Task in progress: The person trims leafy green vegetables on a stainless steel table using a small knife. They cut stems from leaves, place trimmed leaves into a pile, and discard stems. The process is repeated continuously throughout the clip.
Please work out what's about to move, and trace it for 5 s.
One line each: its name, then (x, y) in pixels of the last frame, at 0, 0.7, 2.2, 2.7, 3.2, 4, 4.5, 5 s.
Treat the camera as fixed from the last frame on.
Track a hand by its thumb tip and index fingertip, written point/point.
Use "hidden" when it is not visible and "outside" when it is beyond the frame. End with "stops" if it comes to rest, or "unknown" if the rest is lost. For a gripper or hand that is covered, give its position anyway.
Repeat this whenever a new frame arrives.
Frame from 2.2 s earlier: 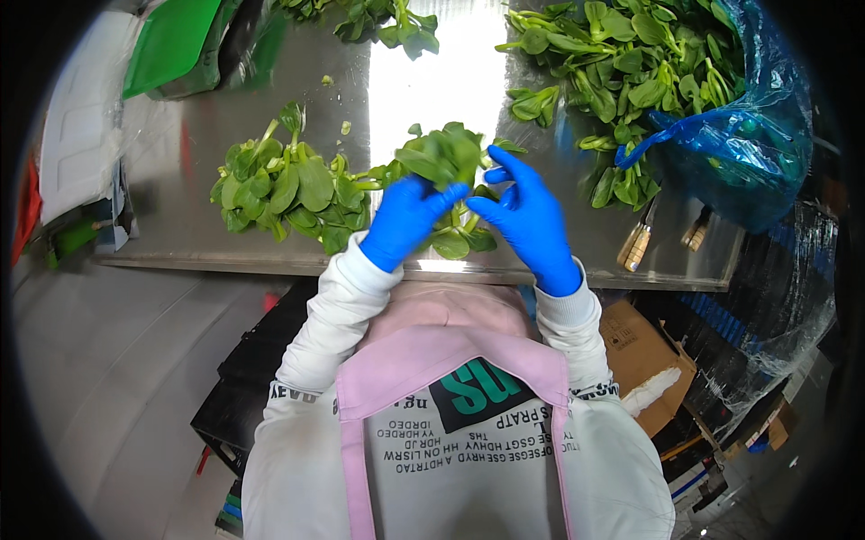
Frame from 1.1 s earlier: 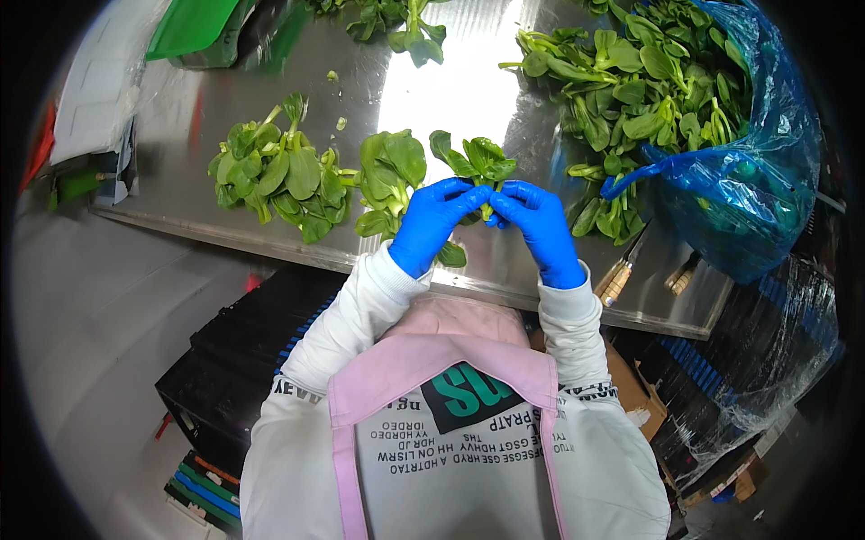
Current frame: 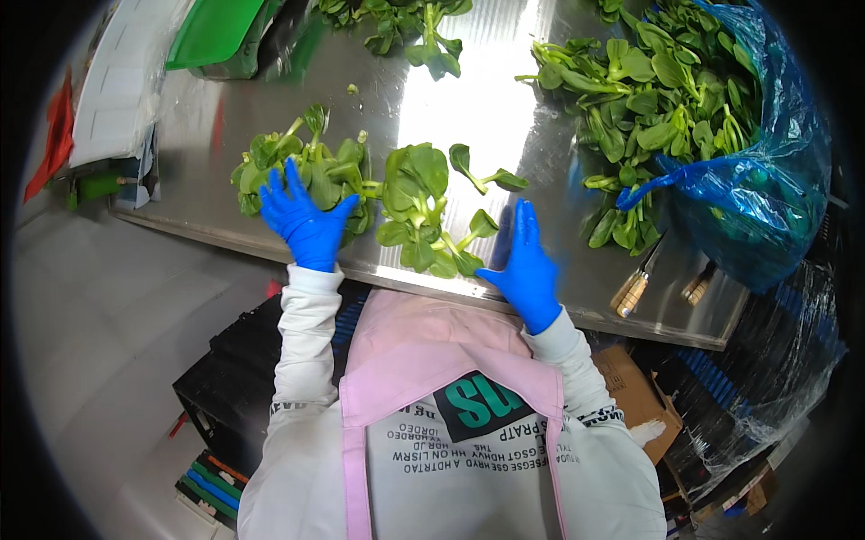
heap of bok choy: (615, 97) (615, 97) (498, 113) stops
large bok choy head: hidden hidden (552, 80) (482, 151) (448, 190) (466, 163) (450, 163) (422, 143)
left hand: (349, 195)/(292, 161) (267, 163)/(230, 147) (340, 175)/(322, 132) (450, 159)/(481, 156) (430, 185)/(443, 171) (449, 196)/(452, 176) (421, 178)/(425, 161) (400, 154)/(436, 156)
right hand: (479, 265)/(522, 200) (469, 97)/(504, 72) (564, 101)/(587, 86) (470, 203)/(514, 155) (468, 204)/(488, 189) (451, 205)/(473, 175) (438, 200)/(454, 178) (454, 201)/(461, 191)

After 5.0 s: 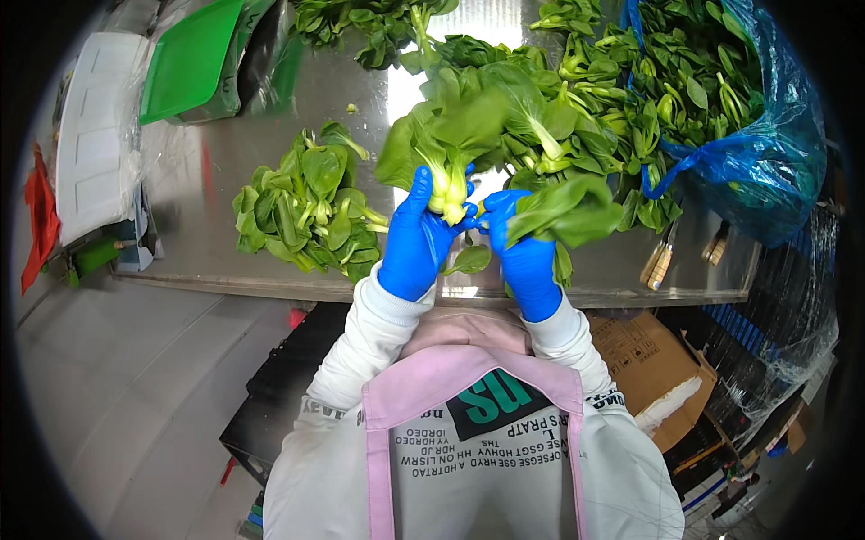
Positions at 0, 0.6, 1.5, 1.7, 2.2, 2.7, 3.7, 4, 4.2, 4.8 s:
large bok choy head: (446, 159) (391, 119) hidden hidden hidden hidden hidden hidden hidden hidden
bok choy outer leaf: (565, 212) (469, 230) hidden hidden hidden hidden hidden hidden hidden hidden
slender bok choy: hidden (527, 222) (514, 221) (491, 176) (489, 195) (465, 195) (358, 184) (349, 183) (348, 186) (417, 183)
broad bok choy leaf: (527, 115) (527, 115) (527, 115) (527, 115) (527, 115) (527, 115) (522, 108) (475, 125) (404, 203) hidden
left hand: (427, 176)/(461, 170) (357, 133)/(402, 123) (507, 238)/(502, 225) (463, 201)/(485, 204) (487, 216)/(483, 203) (456, 210)/(482, 200) (402, 210)/(402, 191) (388, 195)/(397, 185) (377, 194)/(397, 180) (458, 204)/(469, 190)
right hand: (489, 214)/(493, 201) (465, 273)/(470, 247) (532, 241)/(537, 209) (520, 242)/(538, 211) (492, 232)/(493, 219) (497, 235)/(463, 240) (542, 151)/(558, 136) (521, 180)/(533, 148) (550, 178)/(554, 145) (583, 193)/(585, 173)

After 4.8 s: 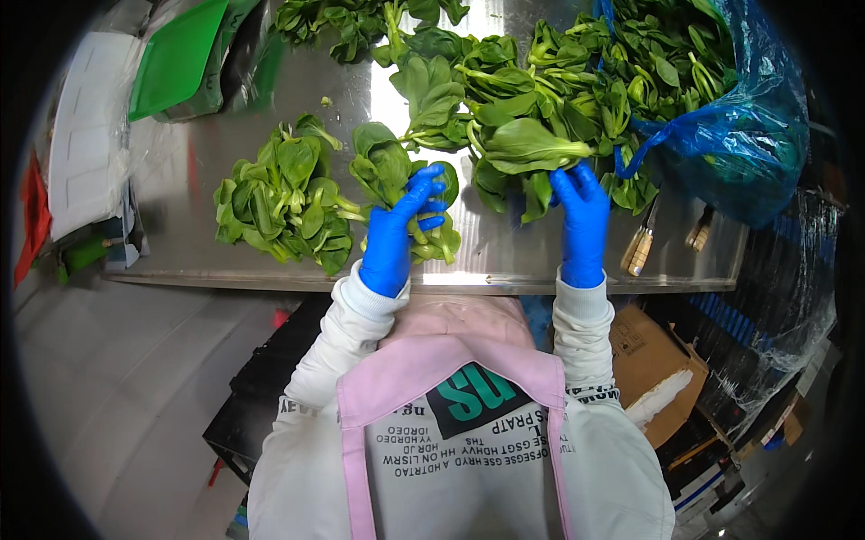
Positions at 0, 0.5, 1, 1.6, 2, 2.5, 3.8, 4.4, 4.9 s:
slender bok choy: (385, 169) (390, 166) (336, 171) (344, 187) hidden hidden hidden hidden hidden
medium bok choy head: (534, 146) (457, 192) (401, 170) (405, 216) (434, 166) (424, 176) hidden hidden hidden
bok choy sprig: hidden hidden hidden hidden hidden hidden (433, 142) (412, 145) (386, 152)
left hand: (423, 185)/(435, 173) (431, 195)/(437, 173) (385, 188)/(394, 167) (363, 197)/(392, 171) (416, 204)/(430, 182) (428, 197)/(427, 175) (397, 141)/(410, 158) (402, 176)/(408, 180) (388, 184)/(395, 190)
right hand: (550, 172)/(553, 154) (487, 207)/(494, 171) (483, 202)/(461, 226) (461, 217)/(446, 217) (459, 201)/(457, 186) (437, 210)/(446, 190) (455, 142)/(453, 123) (413, 191)/(418, 177) (625, 233)/(653, 235)

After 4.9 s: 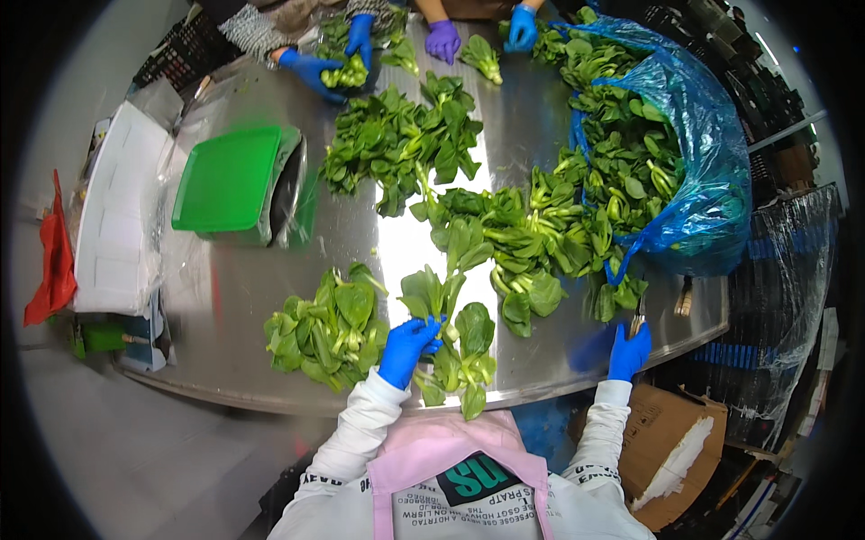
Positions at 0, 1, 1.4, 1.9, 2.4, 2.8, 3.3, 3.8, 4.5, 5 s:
wooden-handled knife: (638, 317) (528, 144) (524, 113) (524, 113) hidden hidden hidden hidden hidden hidden
wooden-handled knife: (685, 290) (685, 290) (685, 290) (685, 296) (563, 279) (536, 284) (468, 295) (490, 328) (512, 274) (583, 278)
bok choy sprig: (430, 297) (429, 301) (431, 298) (441, 286) (531, 300) (502, 295) (436, 323) (356, 337) (403, 336) hidden
long-stalked bok choy: hidden hidden hidden hidden hidden hidden hidden hidden (514, 309) (536, 319)
left hand: (435, 323)/(438, 328) (428, 329)/(429, 331) (429, 320)/(430, 328) (443, 321)/(442, 315) (523, 340)/(513, 331) (425, 334)/(418, 320) (430, 342)/(438, 348) (365, 342)/(375, 333) (435, 336)/(442, 326) (425, 203)/(421, 191)
right hand: (622, 325)/(645, 318) (521, 146)/(526, 144) (630, 264)/(626, 256) (677, 304)/(673, 310) (536, 334)/(543, 324) (494, 318)/(500, 327) (440, 353)/(452, 354) (495, 363)/(507, 343) (523, 301)/(534, 286) (548, 321)/(545, 307)

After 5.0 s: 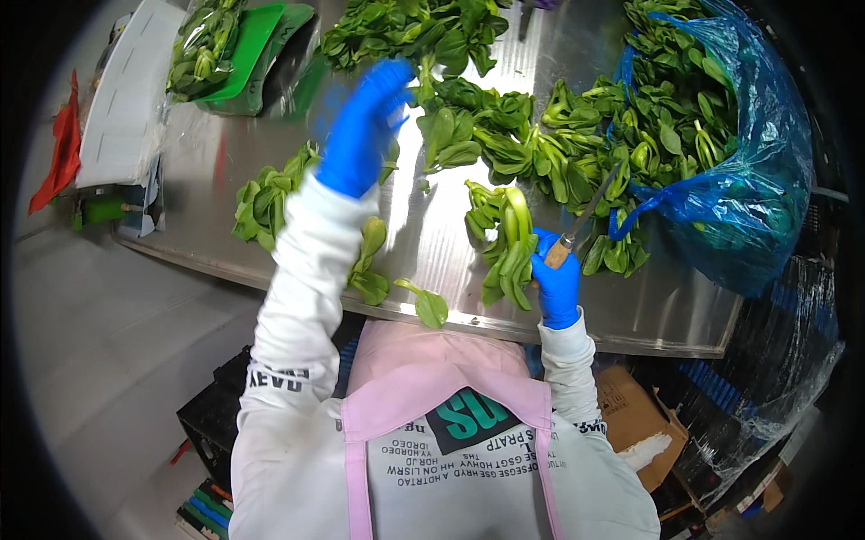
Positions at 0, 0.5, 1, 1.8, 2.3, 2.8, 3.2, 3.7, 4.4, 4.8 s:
wooden-handled knife: (582, 220) (515, 202) (400, 247) (425, 206) (517, 186) (485, 217) (451, 231) (463, 244) (416, 212) (470, 206)
long-stalked bok choy: (512, 246) (446, 235) (400, 267) (333, 247) hidden hidden hidden hidden hidden hidden
small bok choy head: (482, 213) (482, 213) (482, 213) (482, 213) (493, 207) (458, 219) (434, 245) (418, 246) (374, 268) (386, 188)
left hand: (386, 74)/(399, 66) (450, 231)/(435, 205) (403, 262)/(384, 240) (315, 210)/(350, 207) (422, 167)/(416, 137) (452, 228)/(446, 218) (439, 233)/(433, 220) (418, 244)/(413, 232) (377, 240)/(399, 245) (361, 197)/(378, 191)
right hand: (524, 253)/(527, 236) (506, 246)/(514, 232) (429, 274)/(437, 258) (426, 242)/(431, 247) (495, 221)/(533, 207) (470, 244)/(485, 237) (469, 260)/(476, 254) (466, 255)/(463, 265) (426, 251)/(439, 241) (458, 236)/(467, 224)

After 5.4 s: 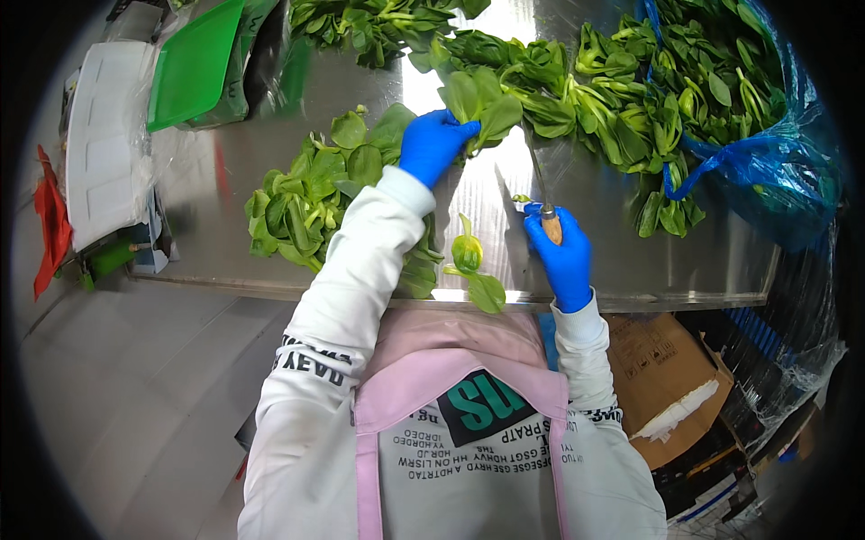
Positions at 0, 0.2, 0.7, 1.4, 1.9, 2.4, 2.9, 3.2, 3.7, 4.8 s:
wooden-handled knife: (543, 193) (539, 186) (531, 165) (485, 225) (508, 198) (515, 192) (559, 111) (541, 98) (523, 184) (493, 208)
fan-shaped bok choy: (480, 111) (491, 144) (491, 183) (488, 253) (449, 238) (409, 137) hidden hidden hidden hidden
small leafy bok choy: hidden hidden hidden hidden (535, 114) (535, 114) (535, 114) (520, 126) (493, 206) (404, 230)
left hand: (482, 125)/(467, 134) (482, 164)/(488, 174) (504, 236)/(512, 218) (487, 242)/(481, 222) (430, 216)/(440, 205) (364, 107)/(380, 95) (444, 204)/(439, 195) (460, 177)/(446, 153) (491, 194)/(485, 177) (405, 216)/(403, 205)
right hand: (529, 224)/(535, 215) (507, 211)/(521, 198) (522, 220)/(525, 218) (516, 249)/(514, 245) (525, 218)/(513, 243) (530, 213)/(514, 233) (551, 144)/(568, 130) (530, 137)/(544, 135) (524, 228)/(526, 217) (513, 237)/(507, 252)

